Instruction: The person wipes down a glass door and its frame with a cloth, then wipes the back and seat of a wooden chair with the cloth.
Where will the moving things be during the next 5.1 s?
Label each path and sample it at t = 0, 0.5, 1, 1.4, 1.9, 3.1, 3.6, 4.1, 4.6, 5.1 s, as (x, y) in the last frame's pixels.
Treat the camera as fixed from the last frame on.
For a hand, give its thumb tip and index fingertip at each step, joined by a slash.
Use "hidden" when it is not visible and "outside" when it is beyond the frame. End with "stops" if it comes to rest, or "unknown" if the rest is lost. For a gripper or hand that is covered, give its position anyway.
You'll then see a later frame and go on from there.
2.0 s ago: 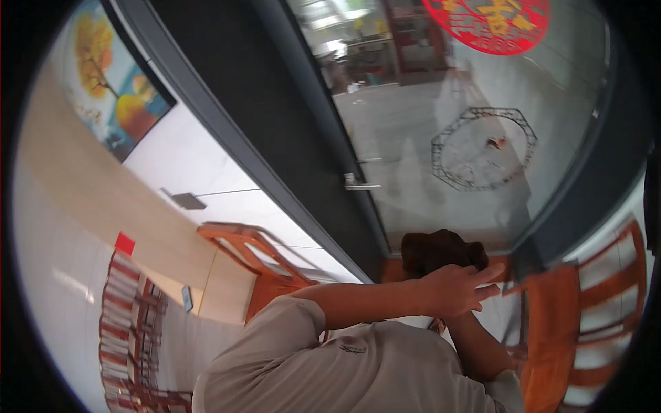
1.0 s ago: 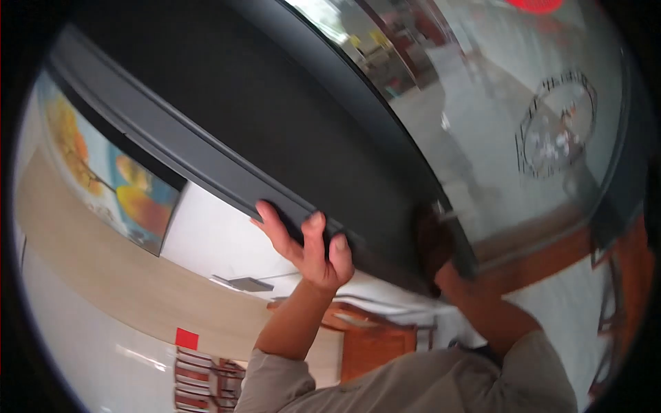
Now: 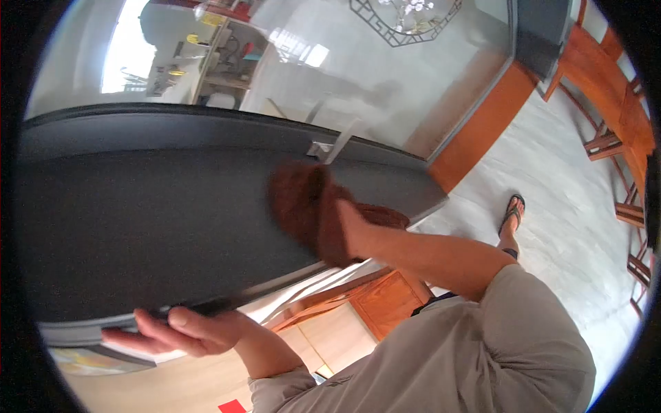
brown cloth: (312, 209) (386, 192) (379, 191) (405, 177) (410, 110) (352, 138) (358, 131) (393, 46) (385, 87) (337, 52)
left hand: (170, 320)/(127, 301) (167, 308)/(124, 312) (273, 255)/(228, 275) (267, 280)/(229, 298) (300, 266)/(246, 278) (325, 263)/(295, 269) (288, 271)/(257, 279) (280, 272)/(247, 284) stops
right hand: (330, 224)/(321, 211) (377, 200)/(372, 187) (359, 195)/(353, 180) (385, 188)/(374, 182) (395, 120)/(388, 108) (344, 140)/(333, 128) (352, 130)/(338, 120) (378, 41)/(380, 20) (372, 73)/(362, 60) (314, 52)/(299, 34)

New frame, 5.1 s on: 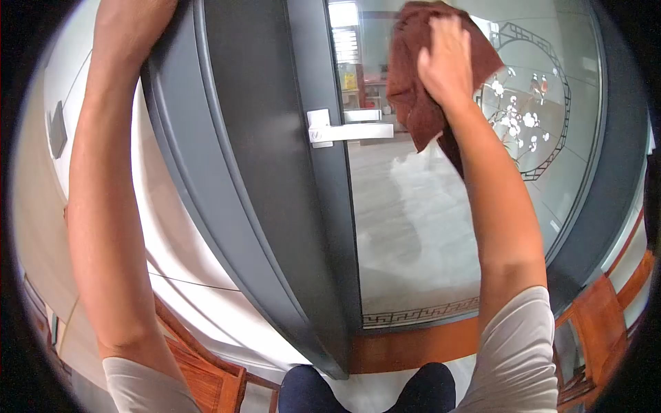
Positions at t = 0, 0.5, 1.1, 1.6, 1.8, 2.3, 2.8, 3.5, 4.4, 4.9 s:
brown cloth: (432, 72) (392, 112) (429, 76) (416, 67) (367, 48) (418, 219) (452, 126) (503, 211) (540, 176) (453, 67)
right hand: (418, 53)/(426, 24) (378, 89)/(369, 57) (430, 25)/(445, 3) (405, 42)/(395, 10) outside (415, 212)/(416, 184) (442, 114)/(457, 90) (520, 203)/(521, 196) (532, 158)/(554, 153) (475, 13)/outside

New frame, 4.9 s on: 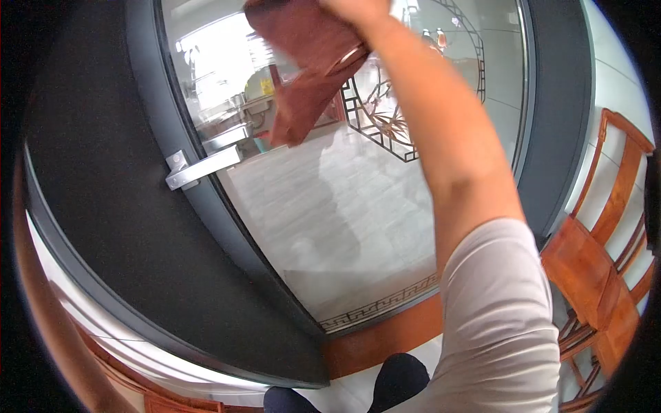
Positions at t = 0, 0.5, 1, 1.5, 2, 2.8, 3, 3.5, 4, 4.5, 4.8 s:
brown cloth: (308, 54) (468, 174) (303, 186) (379, 187) (304, 287) (246, 247) (228, 231) (217, 228) (301, 248) (382, 261) (217, 286)
right hand: outside (465, 154)/(471, 150) (293, 181)/(309, 142) (371, 178)/(385, 168) (298, 280)/(281, 260) (236, 242)/(223, 222) (212, 224)/(205, 203) (220, 185)/(208, 162) unknown

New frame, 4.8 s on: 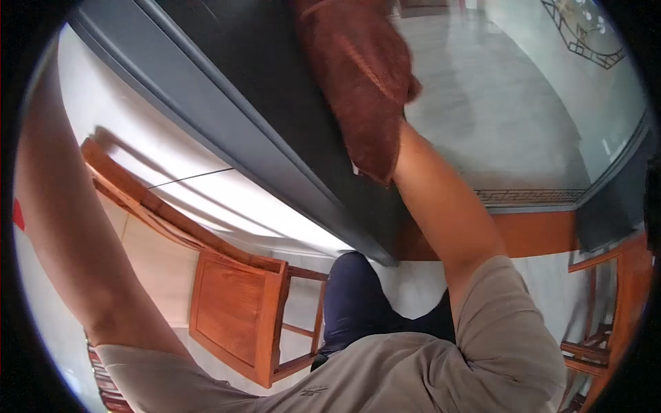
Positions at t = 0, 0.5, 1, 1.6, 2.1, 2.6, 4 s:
brown cloth: (362, 77) (335, 144) (294, 151) hidden outside (271, 140) (288, 148)
right hand: (315, 70)/(323, 22) (256, 139)/(273, 56) (275, 139)/(279, 56) unknown

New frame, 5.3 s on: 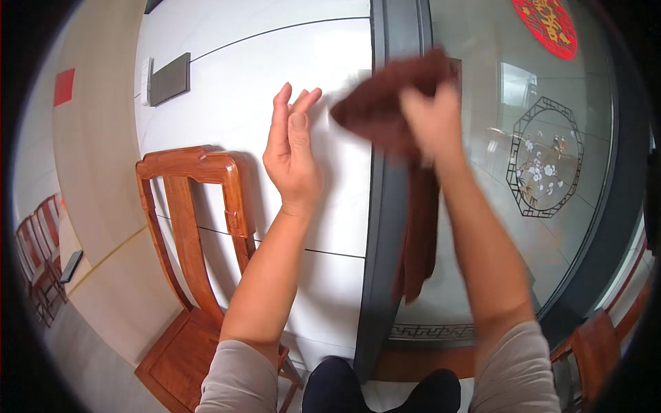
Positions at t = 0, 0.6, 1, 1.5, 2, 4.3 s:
brown cloth: (398, 108) (404, 98) (402, 162) (390, 257) (416, 218) (350, 256)
left hand: (302, 116)/(289, 84) (349, 164)/(336, 130) unknown
right hand: (401, 85)/(419, 74) (420, 31)/(417, 44) unknown

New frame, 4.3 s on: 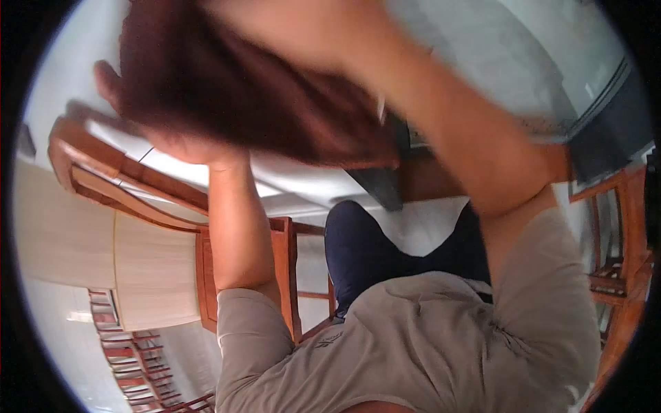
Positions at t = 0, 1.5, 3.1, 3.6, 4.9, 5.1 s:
brown cloth: (238, 93) (398, 173) (522, 143) (420, 169) (520, 148) (484, 154)
left hand: (148, 83)/(113, 66) (157, 79)/(133, 49) (239, 71)/(215, 62) (224, 91)/(192, 89) (309, 44)/(298, 12) (226, 57)/(162, 32)
right hand: (261, 20)/outside (387, 150)/(392, 147) (506, 136)/(509, 141) (429, 152)/(428, 156) (498, 146)/(499, 149) (438, 152)/(439, 158)

